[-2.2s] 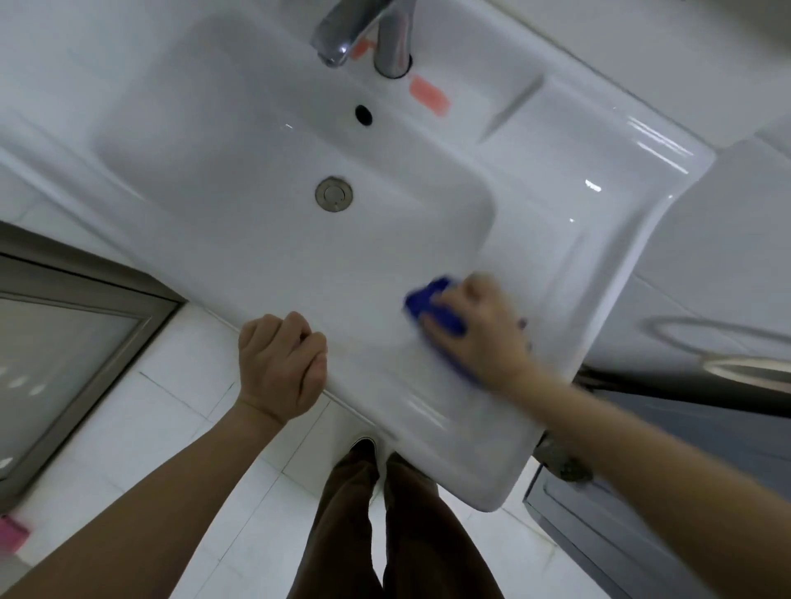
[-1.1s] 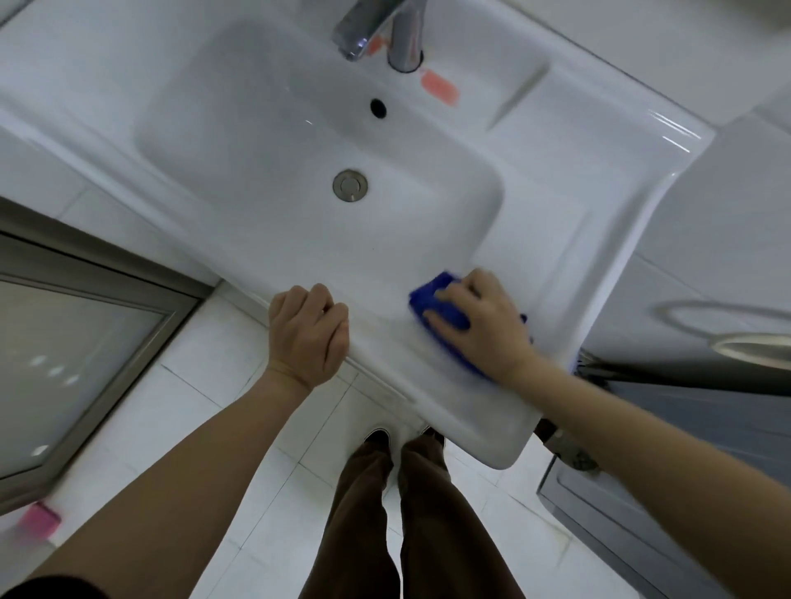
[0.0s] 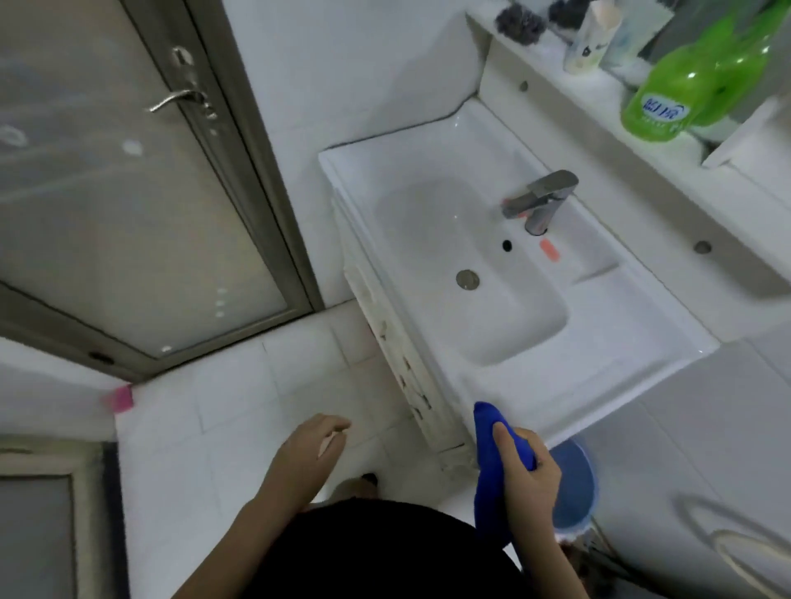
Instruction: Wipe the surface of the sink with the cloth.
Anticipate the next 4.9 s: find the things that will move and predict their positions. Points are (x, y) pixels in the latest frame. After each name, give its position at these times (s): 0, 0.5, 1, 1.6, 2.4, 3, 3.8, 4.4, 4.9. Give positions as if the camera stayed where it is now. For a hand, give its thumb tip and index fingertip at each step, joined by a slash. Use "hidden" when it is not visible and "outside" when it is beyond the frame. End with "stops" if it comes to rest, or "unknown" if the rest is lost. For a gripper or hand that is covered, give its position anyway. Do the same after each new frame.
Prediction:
blue cloth: (493, 469) (316, 388) (257, 315) (281, 233) (398, 232) (449, 222) (513, 218) (495, 190) (496, 198)
left hand: (344, 432)/(355, 429) (157, 444)/(173, 436) (75, 327)/(99, 324) (176, 231)/(190, 241) (383, 175)/(391, 182) (427, 172)/(438, 171) stops
right hand: (500, 427)/(497, 442) (306, 350)/(309, 356) (260, 281)/(261, 294) (289, 207)/(286, 215) (424, 219)/(414, 228) (469, 211)/(459, 220) (515, 208)/(523, 216) (497, 182)/(506, 186) (495, 195)/(507, 196)

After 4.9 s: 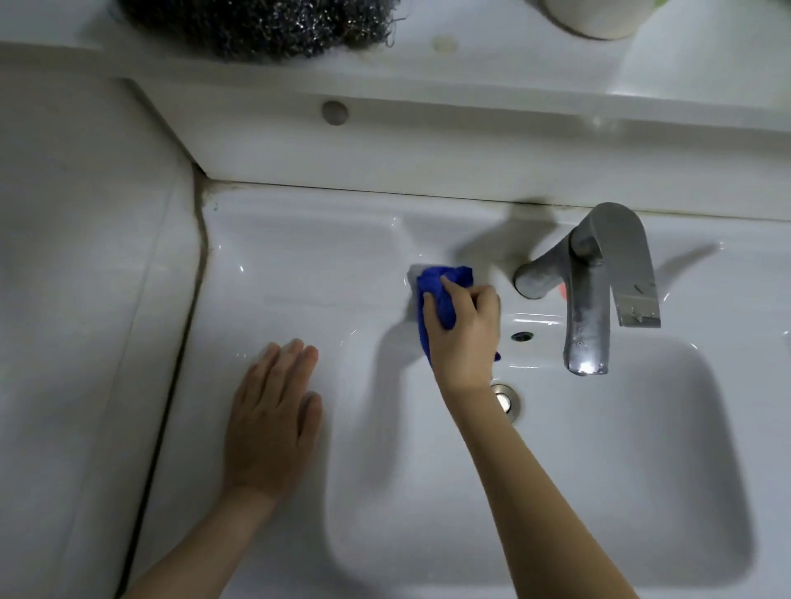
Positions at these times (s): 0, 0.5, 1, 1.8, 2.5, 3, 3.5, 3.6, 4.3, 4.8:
blue cloth: (442, 304) (409, 304) (428, 286) (335, 285) (382, 287) (426, 281) (445, 373) (440, 437) outside outside
left hand: (308, 392)/(305, 352) (308, 391)/(306, 351) (311, 393)/(307, 351) (311, 394)/(305, 352) (309, 394)/(304, 350) (308, 393)/(305, 349) (306, 393)/(307, 351) (306, 394)/(307, 354) outside/(416, 598) outside
right hand: (436, 300)/(450, 284) (398, 287)/(412, 278) (422, 261)/(433, 255) (320, 297)/(315, 279) (353, 299)/(356, 277) (425, 266)/(435, 261) (439, 354)/(447, 337) (437, 396)/(439, 383) outside outside

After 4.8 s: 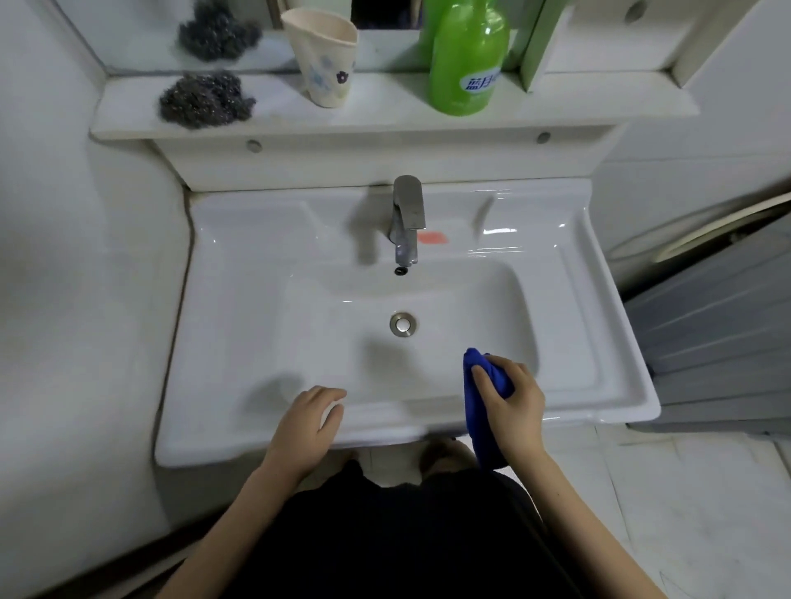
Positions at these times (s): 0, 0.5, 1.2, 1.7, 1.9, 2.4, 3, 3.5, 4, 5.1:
blue cloth: (482, 405) (549, 363) (462, 237) (467, 244) (445, 241) (421, 246) (417, 248) (433, 246) (430, 236) (464, 235)
left hand: (339, 406)/(346, 397) (446, 391)/(441, 389) (362, 252)/(357, 238) (363, 251)/(358, 236) (361, 252)/(358, 235) (365, 247)/(358, 235) (366, 252)/(364, 230) (363, 249)/(360, 234) (368, 244)/(358, 235) (363, 253)/(359, 236)
right hand: (477, 371)/(479, 362) (536, 333)/(535, 325) (453, 223)/(456, 215) (458, 237)/(462, 232) (434, 228)/(438, 225) (410, 236)/(417, 229) (411, 246)/(417, 235) (431, 241)/(432, 233) (419, 228)/(422, 221) (460, 232)/(466, 229)

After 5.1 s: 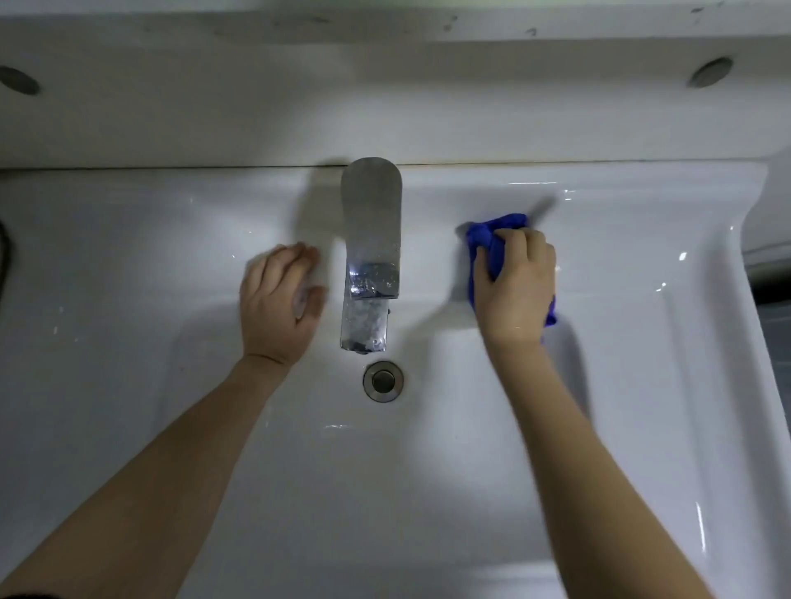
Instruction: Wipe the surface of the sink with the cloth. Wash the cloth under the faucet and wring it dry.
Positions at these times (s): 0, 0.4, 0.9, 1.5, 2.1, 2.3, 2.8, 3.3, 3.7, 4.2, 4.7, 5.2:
blue cloth: (494, 259) (498, 262) (447, 322) (620, 527) (527, 532) (461, 492) (339, 398) (342, 400) (331, 393) (344, 377) (332, 381) (370, 407)
chrome faucet lever: (372, 227) (372, 227) (372, 227) (372, 227) (372, 209) stops
left hand: (314, 284)/(311, 251) (312, 279)/(311, 251) (310, 291)/(309, 254) (345, 443)/(359, 415) (331, 267)/(363, 271) (301, 265)/(341, 261) (330, 372)/(368, 377) (327, 382)/(319, 354) (307, 364)/(325, 366) (318, 336)/(330, 343) (336, 346)/(345, 375) (351, 360)/(364, 378)
right hand: (487, 253)/(499, 248) (494, 259)/(506, 247) (437, 308)/(440, 293) (617, 434)/(613, 407) (535, 444)/(530, 432) (474, 410)/(463, 415) (344, 355)/(338, 362) (378, 349)/(383, 364) (371, 357)/(370, 371) (381, 357)/(377, 366) (315, 379)/(320, 416) (354, 351)/(371, 362)

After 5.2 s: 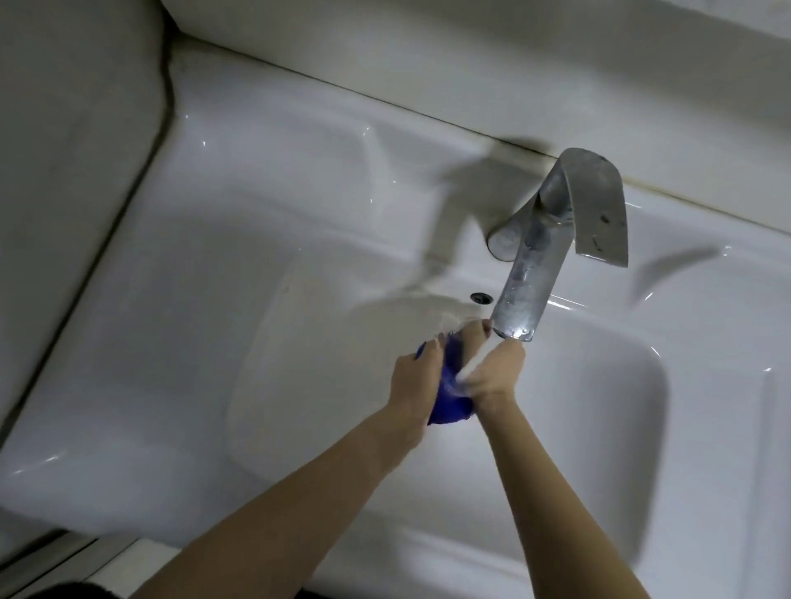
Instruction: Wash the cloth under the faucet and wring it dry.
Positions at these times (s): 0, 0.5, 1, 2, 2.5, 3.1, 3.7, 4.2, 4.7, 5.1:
blue cloth: (449, 385) (440, 385) (435, 393) (456, 430) (426, 392) (450, 379) (443, 388) (464, 391) (439, 384) (441, 381)
left hand: (443, 336)/(451, 356) (446, 336)/(459, 357) (442, 379)/(448, 391) (451, 386)/(456, 398) (436, 336)/(443, 353) (447, 343)/(449, 361) (447, 347)/(451, 368) (454, 338)/(463, 361) (444, 329)/(454, 351) (457, 340)/(465, 364)
right hand: (451, 328)/(460, 344) (453, 362)/(453, 390) (440, 350)/(437, 376) (485, 396)/(477, 418) (431, 363)/(438, 394) (487, 336)/(488, 355) (471, 339)/(470, 362) (499, 351)/(499, 371) (449, 357)/(450, 391) (460, 347)/(455, 387)

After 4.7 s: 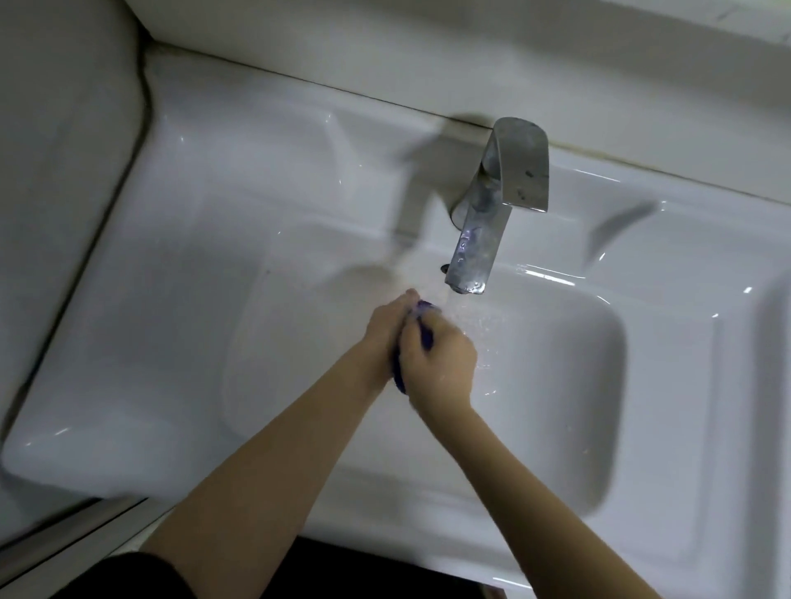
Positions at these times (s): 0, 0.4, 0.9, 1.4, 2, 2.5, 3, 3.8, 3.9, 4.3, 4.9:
blue cloth: (412, 346) (414, 343) (424, 348) (404, 354) (342, 363) (414, 411) (474, 510) (506, 403) (515, 403) (536, 435) (490, 421)
chrome faucet lever: (523, 163) (523, 163) (523, 163) (523, 163) (516, 177) (520, 182) stops
left hand: (416, 298)/(424, 315) (428, 307)/(435, 327) (419, 310)/(427, 326) (383, 312)/(392, 329) (285, 316)/(315, 310) (394, 309)/(434, 339) (597, 552)/(570, 507) (466, 387)/(475, 367) (470, 379)/(485, 356) (457, 367)/(482, 378) (449, 421)/(478, 390)
right hand: (417, 318)/(420, 349) (429, 311)/(426, 347) (452, 311)/(450, 329) (445, 331)/(429, 349) (479, 279)/(498, 204) (390, 520)/(437, 328) (590, 393)/(550, 381) (508, 453)/(532, 456) (500, 465)/(525, 462) (515, 517)/(548, 502) (482, 473)/(518, 472)

